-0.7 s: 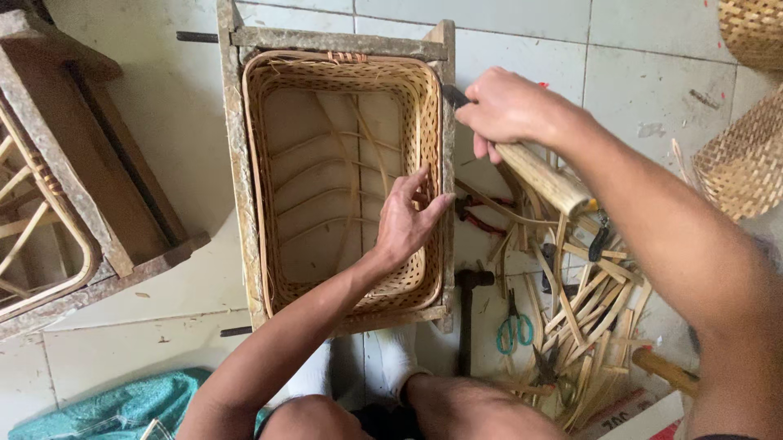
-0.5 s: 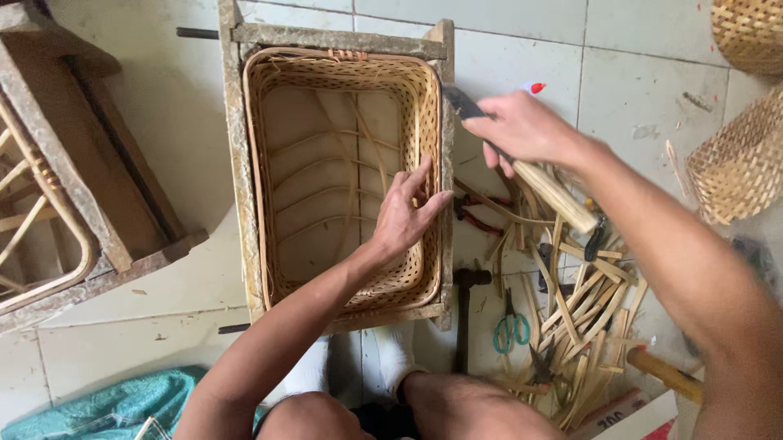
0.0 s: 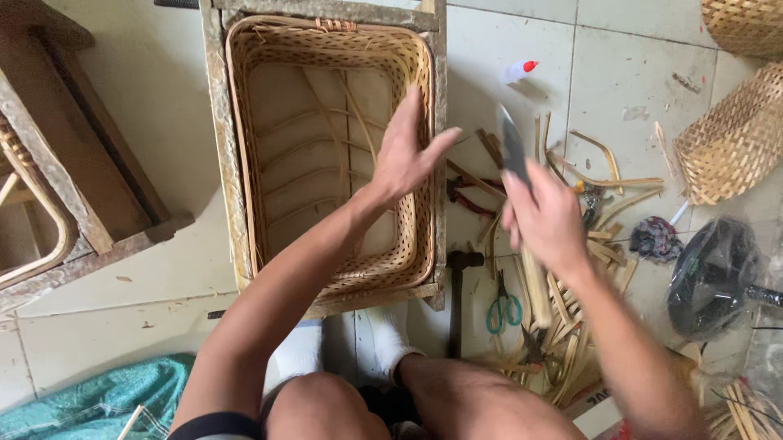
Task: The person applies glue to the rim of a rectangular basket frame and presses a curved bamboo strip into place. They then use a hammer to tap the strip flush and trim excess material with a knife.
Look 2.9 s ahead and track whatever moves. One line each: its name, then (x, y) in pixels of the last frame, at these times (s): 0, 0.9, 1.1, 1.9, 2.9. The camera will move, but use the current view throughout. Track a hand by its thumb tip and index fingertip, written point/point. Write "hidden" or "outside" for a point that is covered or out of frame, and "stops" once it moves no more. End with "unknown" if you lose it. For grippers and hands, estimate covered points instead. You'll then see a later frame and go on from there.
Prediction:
knife with wooden handle: (526, 220) (522, 320) (521, 332) hidden hidden
left hand: (455, 140)/(410, 89) (231, 45)/outside (233, 24)/(229, 6) (241, 50)/(195, 6) (250, 51)/(201, 12)
right hand: (509, 183)/(503, 182) (508, 303)/(505, 306) (510, 313)/(505, 319) (503, 223)/(511, 205) (268, 45)/(271, 35)

